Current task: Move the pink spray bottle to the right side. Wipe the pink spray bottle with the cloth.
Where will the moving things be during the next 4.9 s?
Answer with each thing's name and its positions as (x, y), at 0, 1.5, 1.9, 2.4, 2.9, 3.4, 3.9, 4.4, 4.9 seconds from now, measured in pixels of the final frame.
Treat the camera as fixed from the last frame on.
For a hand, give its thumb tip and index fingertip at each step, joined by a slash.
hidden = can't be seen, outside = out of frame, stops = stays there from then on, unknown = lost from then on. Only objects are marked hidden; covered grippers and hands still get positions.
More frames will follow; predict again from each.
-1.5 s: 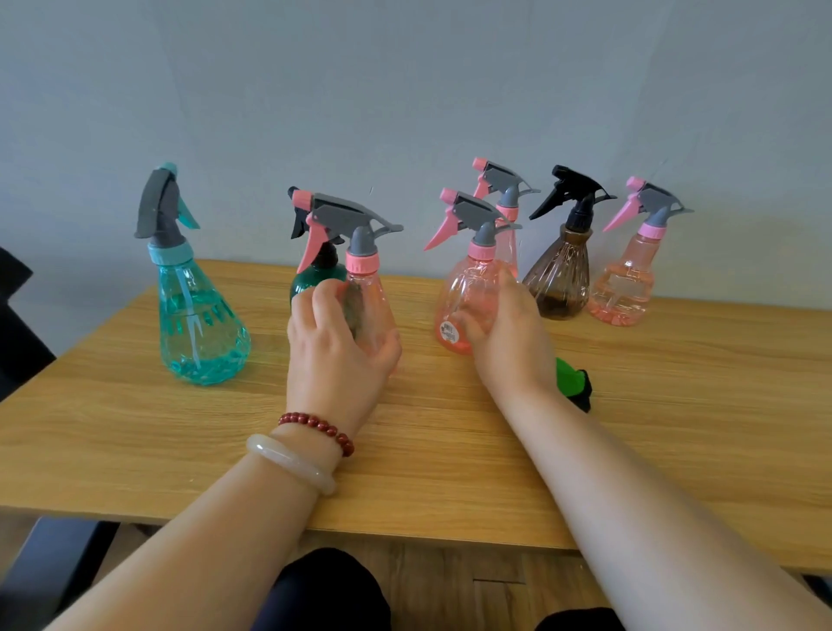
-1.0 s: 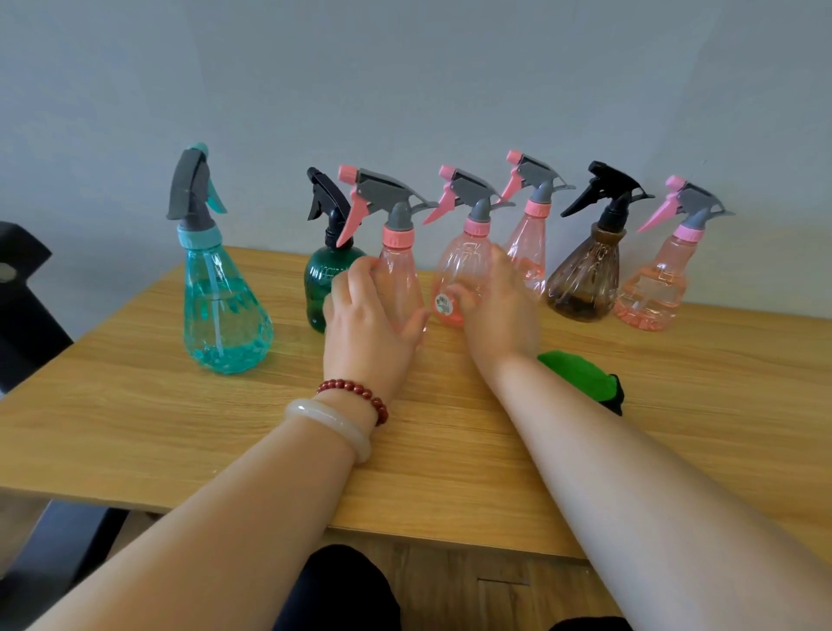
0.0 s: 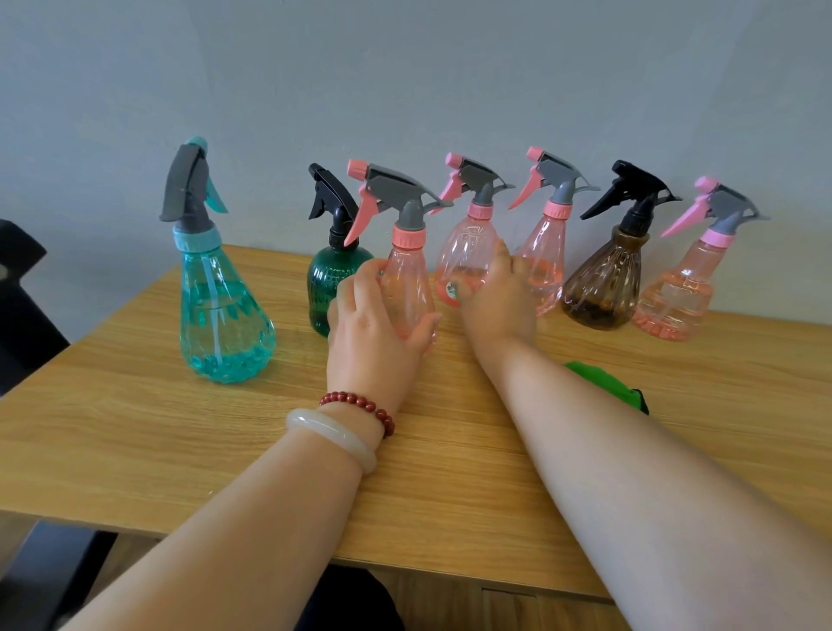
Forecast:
pink spray bottle with round sticker: (469, 239) (496, 241) stops
pink conical spray bottle with grey head: (406, 267) (420, 272) (478, 289) (503, 296) (569, 331) stops
green and black cloth: (608, 386) (608, 386) (620, 407) (653, 404) outside hidden hidden outside outside
left hand: (435, 315)/(382, 259) (448, 321)/(395, 264) (492, 345)/(449, 272) (550, 308)/(494, 255) (611, 353)/(487, 259) (609, 299)/(552, 237) (592, 303)/(541, 222) (596, 302)/(523, 223) (598, 304)/(523, 225)
right hand: (457, 270)/(504, 232) (510, 354)/(543, 295) (561, 366)/(569, 347) (580, 364)/(568, 335) (682, 277)/(694, 247) (593, 220)/(583, 198) (570, 213)/(541, 188) (572, 211)/(546, 188) (584, 222)/(550, 196)

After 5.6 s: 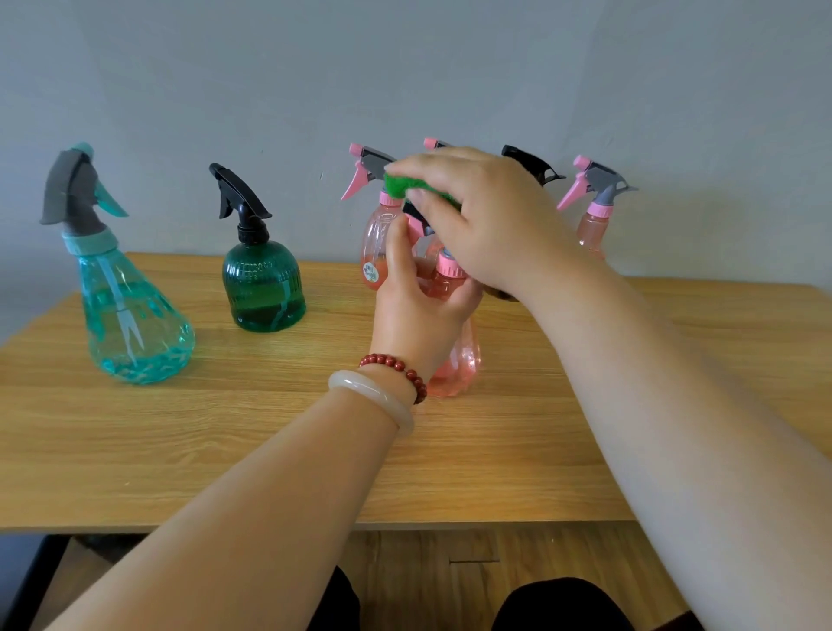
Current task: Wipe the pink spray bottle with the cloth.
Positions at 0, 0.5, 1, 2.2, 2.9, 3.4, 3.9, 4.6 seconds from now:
pink conical spray bottle with grey head: (450, 294) (452, 292) (452, 291) (424, 294) (411, 289) (412, 289) (412, 290) (405, 288)
green and black cloth: (422, 195) (431, 189) (482, 238) (500, 246) (425, 211) (468, 214) (420, 234) (404, 296)
left hand: (476, 273)/(407, 209) (475, 272)/(407, 209) (474, 272)/(409, 210) (453, 219)/(403, 156) (403, 203)/(435, 182) stops
right hand: (414, 186)/(387, 173) (441, 175)/(420, 184) (479, 220)/(458, 187) (498, 230)/(496, 189) (446, 232)/(442, 180) (482, 236)/(485, 176) (441, 263)/(438, 216) (422, 315)/(398, 281)

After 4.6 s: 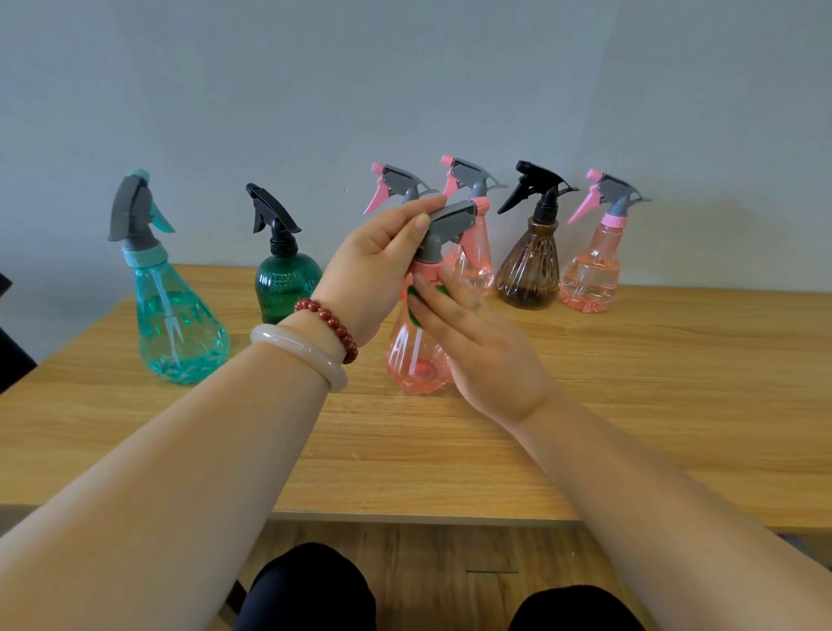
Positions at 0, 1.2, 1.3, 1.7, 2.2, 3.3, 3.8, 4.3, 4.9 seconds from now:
green and black cloth: (421, 304) (441, 300) (443, 324) (438, 291) (441, 313) (424, 296) (449, 305) (445, 335) (471, 328)
left hand: (421, 219)/(446, 199) (404, 302)/(408, 277) (404, 303)/(407, 277) (405, 301)/(407, 275) (406, 301)/(407, 274) (426, 312)/(405, 285) (417, 314)/(405, 286) (413, 311)/(395, 283) (439, 319)/(392, 275)
right hand: (439, 323)/(416, 290) (441, 296)/(423, 284) (434, 327)/(425, 322) (442, 286)/(419, 278) (438, 322)/(424, 317) (444, 305)/(419, 292) (459, 298)/(436, 284) (460, 330)/(434, 326) (480, 304)/(463, 292)

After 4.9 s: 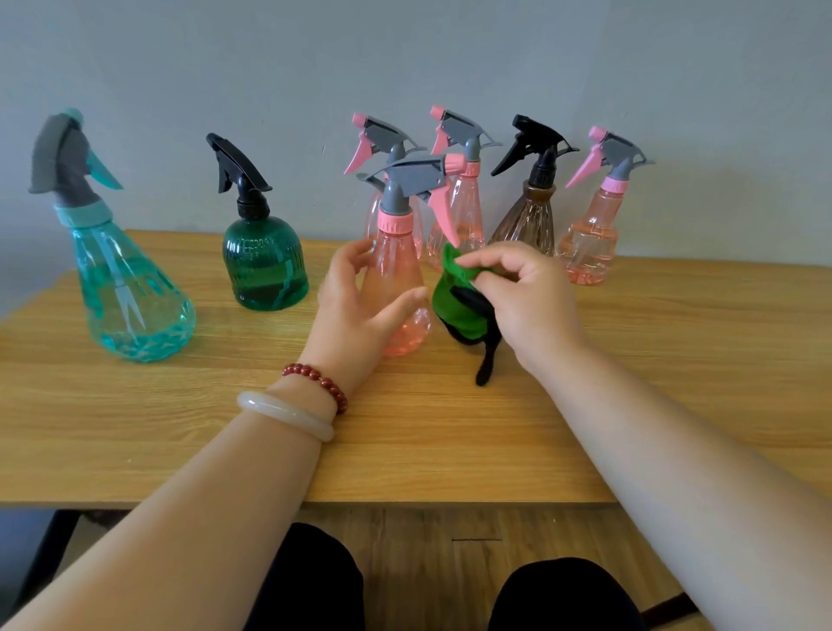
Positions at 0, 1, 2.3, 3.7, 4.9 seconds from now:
green and black cloth: (463, 299) (433, 283) (482, 210) (413, 223) (440, 224)
left hand: (428, 289)/(375, 240) (395, 273)/(400, 260) (406, 270)/(379, 249) (407, 280)/(382, 251) (414, 302)/(384, 235)
right hand: (473, 273)/(455, 259) (434, 279)/(418, 273) (503, 190)/(482, 164) (441, 207)/(415, 196) (424, 191)/(435, 192)

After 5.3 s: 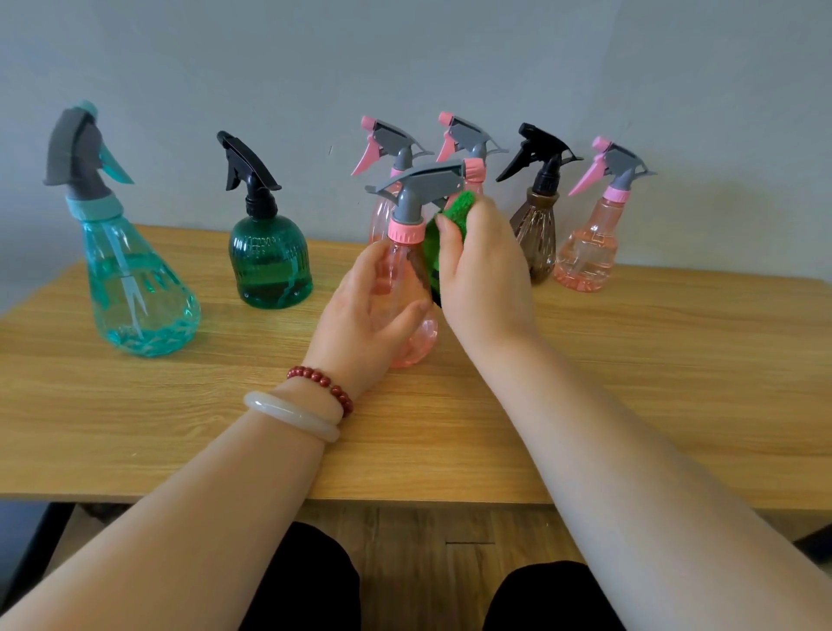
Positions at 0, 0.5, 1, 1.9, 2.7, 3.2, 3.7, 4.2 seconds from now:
pink conical spray bottle with grey head: (406, 265) (408, 265) (402, 261) (412, 265) (434, 268) (428, 265) (416, 261) (421, 259)
green and black cloth: (449, 228) (447, 262) (447, 228) (431, 179) (422, 219) (450, 241) (432, 259) (424, 250)
left hand: (423, 303)/(391, 239) (427, 302)/(391, 236) (423, 299)/(388, 236) (433, 308)/(406, 244) (444, 318)/(423, 245) (436, 321)/(419, 241) (436, 324)/(405, 249) (439, 323)/(418, 254)
right hand: (447, 211)/(455, 224) (459, 222)/(465, 254) (436, 204)/(436, 219) (444, 148)/(433, 156) (428, 191)/(414, 182) (459, 240)/(470, 193) (446, 276)/(439, 237) (427, 269)/(417, 248)

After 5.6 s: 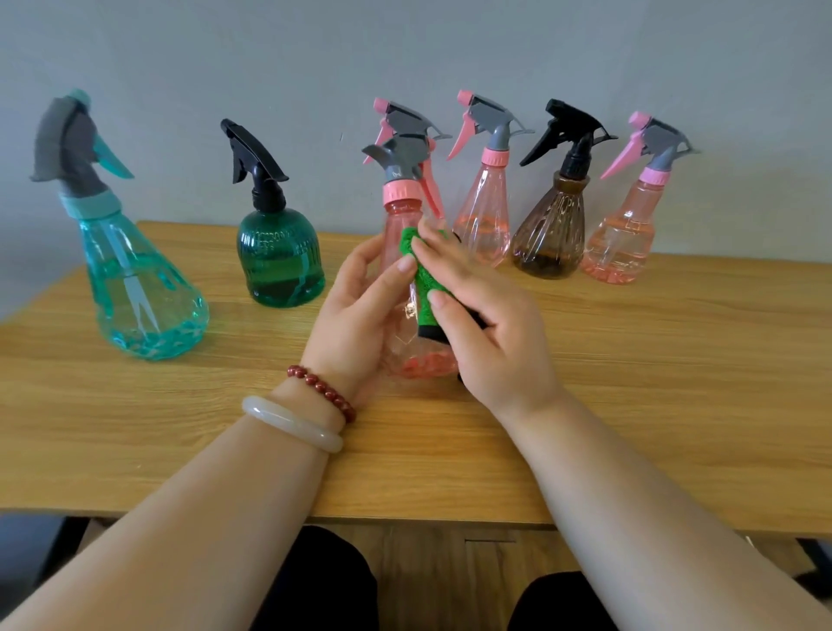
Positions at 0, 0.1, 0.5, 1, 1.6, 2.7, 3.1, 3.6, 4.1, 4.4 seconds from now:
pink conical spray bottle with grey head: (410, 258) (414, 260) (412, 262) (436, 262) (428, 259) (421, 250) (443, 263) (434, 258) (448, 268) (401, 230)
green and black cloth: (430, 289) (432, 280) (433, 282) (469, 257) (451, 265) (450, 264) (461, 254) (455, 264) (470, 255) (444, 277)
left hand: (416, 264)/(415, 244) (418, 270)/(425, 256) (411, 265)/(425, 250) (457, 292)/(430, 245) (426, 278)/(411, 225) (424, 269)/(402, 214) (451, 291)/(428, 236) (454, 308)/(420, 233) (456, 319)/(439, 240) (412, 270)/(391, 213)
right hand: (435, 287)/(420, 239) (440, 278)/(426, 229) (440, 276)/(425, 226) (461, 260)/(475, 205) (448, 267)/(441, 232) (449, 275)/(442, 233) (455, 264)/(455, 219) (454, 264)/(447, 219) (468, 263)/(458, 209) (444, 286)/(425, 238)

